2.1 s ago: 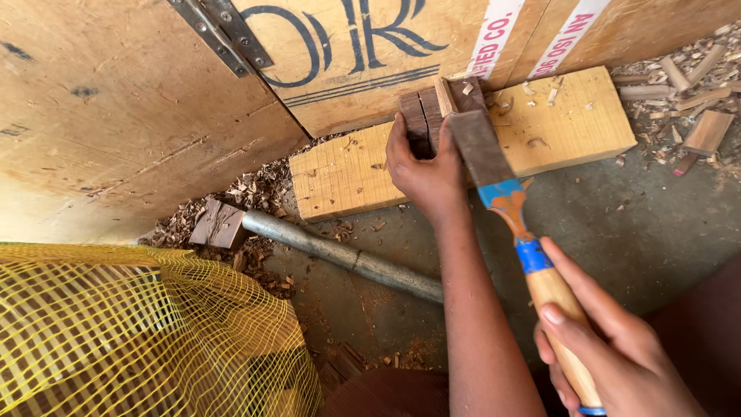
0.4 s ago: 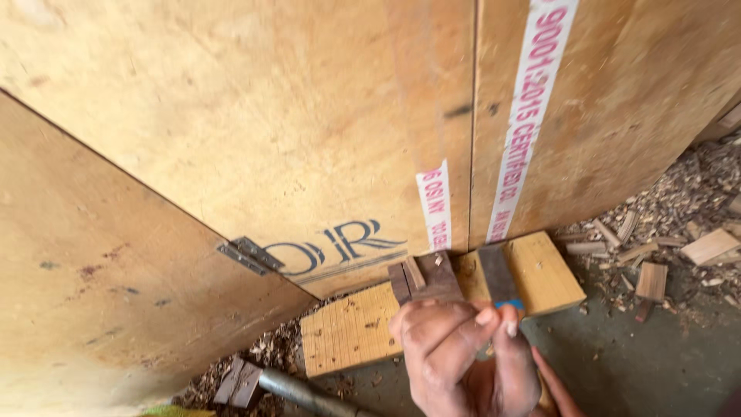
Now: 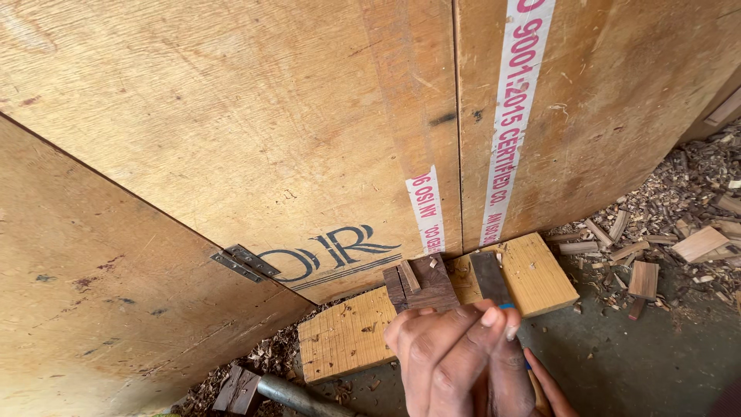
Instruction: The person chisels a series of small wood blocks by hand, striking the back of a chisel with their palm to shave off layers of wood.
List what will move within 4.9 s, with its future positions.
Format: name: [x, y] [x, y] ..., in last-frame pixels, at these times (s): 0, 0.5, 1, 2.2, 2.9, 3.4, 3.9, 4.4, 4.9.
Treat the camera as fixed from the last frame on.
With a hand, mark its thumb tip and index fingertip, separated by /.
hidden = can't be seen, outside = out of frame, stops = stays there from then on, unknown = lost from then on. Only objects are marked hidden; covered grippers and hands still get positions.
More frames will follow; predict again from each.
wide chisel with wooden handle and blue bands: [518, 342] [502, 318] [502, 313] [505, 328] [503, 347] stops
left hand: [511, 311]/[498, 322] [527, 323]/[527, 335] [531, 320]/[534, 332] [538, 319]/[534, 334] [417, 295]/[389, 286] [421, 294]/[405, 285] [426, 299]/[411, 283] [419, 297]/[384, 291] [420, 294]/[381, 292]
right hand: [506, 284]/[467, 312] [445, 305]/[469, 329] [484, 294]/[463, 316] [491, 368]/[472, 350] [505, 405]/[516, 358] stops

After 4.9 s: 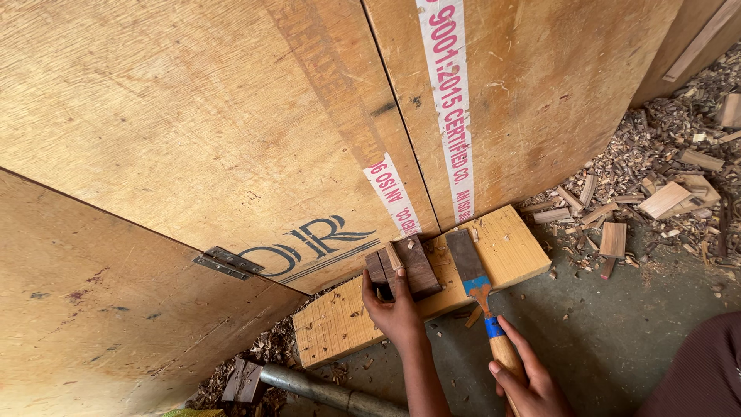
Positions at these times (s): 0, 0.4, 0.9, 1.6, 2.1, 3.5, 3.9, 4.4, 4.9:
wide chisel with wooden handle and blue bands: [489, 315] [489, 317] [468, 306] [464, 309] [463, 300] [477, 316] [474, 316] [483, 314] [475, 318]
left hand: [400, 270]/[365, 272] [403, 271]/[366, 267] [422, 313]/[413, 312] outside outside [399, 261]/[390, 262] [398, 263]/[393, 263] stops
right hand: [488, 363]/[500, 319] [487, 363]/[500, 318] [468, 349]/[482, 309] [460, 355]/[479, 315] [460, 347]/[476, 314] [503, 362]/[495, 330] [497, 364]/[492, 327] [512, 361]/[502, 325] [497, 359]/[492, 327]

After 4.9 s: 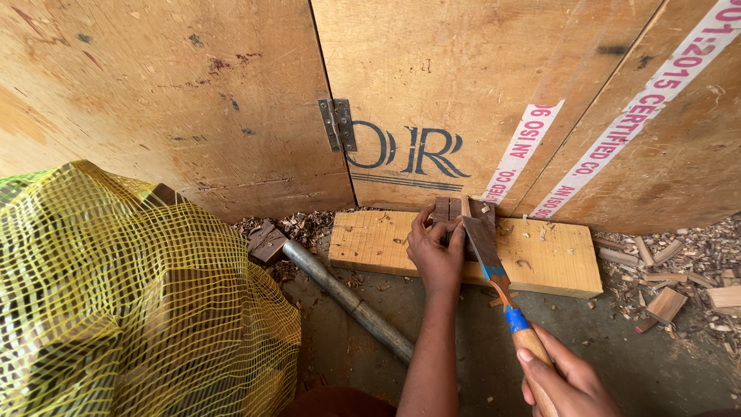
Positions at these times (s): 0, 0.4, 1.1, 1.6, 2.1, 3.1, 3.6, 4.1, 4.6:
wide chisel with wooden handle and blue bands: [511, 309] [507, 307] [503, 291] [512, 295] [497, 280] [533, 304] [540, 314] [558, 309] [539, 314]
small thin light-brown wood block: [465, 208] [466, 207] [466, 211] [463, 207] [455, 211] [462, 210] [462, 209] [479, 214] [478, 210]
left hand: [462, 227]/[460, 230] [463, 228]/[459, 226] [467, 232]/[461, 227] [467, 230]/[461, 222] [465, 232]/[456, 224] [467, 227]/[460, 218] [466, 228]/[460, 211] [475, 234]/[478, 220] [476, 226]/[455, 213]
right hand: [518, 351]/[518, 326] [511, 346]/[509, 323] [508, 328]/[504, 311] [522, 335]/[518, 316] [487, 303]/[491, 300] [532, 340]/[532, 304] [539, 347]/[537, 320] [559, 346]/[556, 317] [540, 349]/[534, 321]

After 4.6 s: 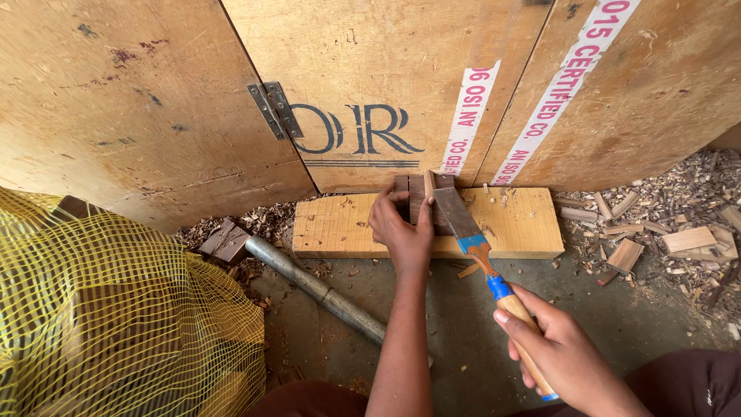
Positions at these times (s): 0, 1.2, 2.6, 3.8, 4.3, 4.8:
wide chisel with wooden handle and blue bands: [494, 280] [469, 271] [453, 263] [464, 268] [520, 295] [522, 289]
left hand: [429, 201]/[406, 189] [429, 206]/[405, 215] [425, 201]/[397, 199] [424, 202]/[395, 201] [427, 204]/[424, 196] [431, 204]/[428, 191]
right hand: [495, 315]/[492, 288] [456, 296]/[467, 287] [440, 288]/[456, 276] [462, 297]/[465, 304] [520, 320]/[514, 325] [520, 320]/[512, 310]

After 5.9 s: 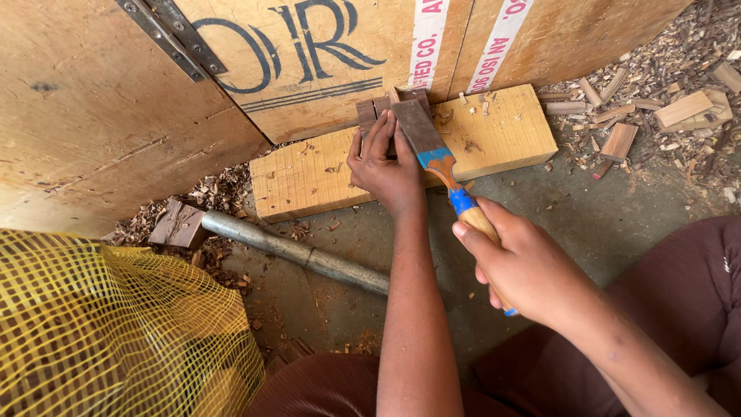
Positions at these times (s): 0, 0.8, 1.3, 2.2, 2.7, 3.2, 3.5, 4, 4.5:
wide chisel with wooden handle and blue bands: [457, 195] [455, 204] [454, 195] [451, 190] [449, 188] [445, 190] [447, 186] [469, 218] [461, 212]
right hand: [453, 230]/[455, 217] [449, 238]/[451, 227] [447, 228]/[448, 214] [444, 222]/[449, 215] [445, 222]/[449, 221] [442, 222]/[441, 212] [445, 219]/[451, 226] [464, 254]/[464, 226] [457, 247]/[458, 220]

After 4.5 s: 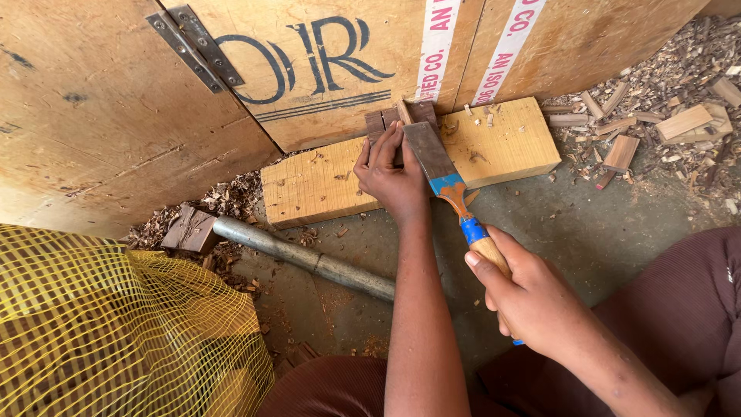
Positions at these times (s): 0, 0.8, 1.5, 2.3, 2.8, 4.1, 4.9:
wide chisel with wooden handle and blue bands: [469, 222] [468, 219] [475, 212] [471, 219] [464, 200] [545, 193] [463, 220]
right hand: [465, 257]/[466, 230] [462, 252]/[466, 234] [475, 243]/[472, 243] [467, 246]/[470, 253] [461, 230]/[469, 244] [531, 225]/[525, 229] [465, 249]/[462, 253]

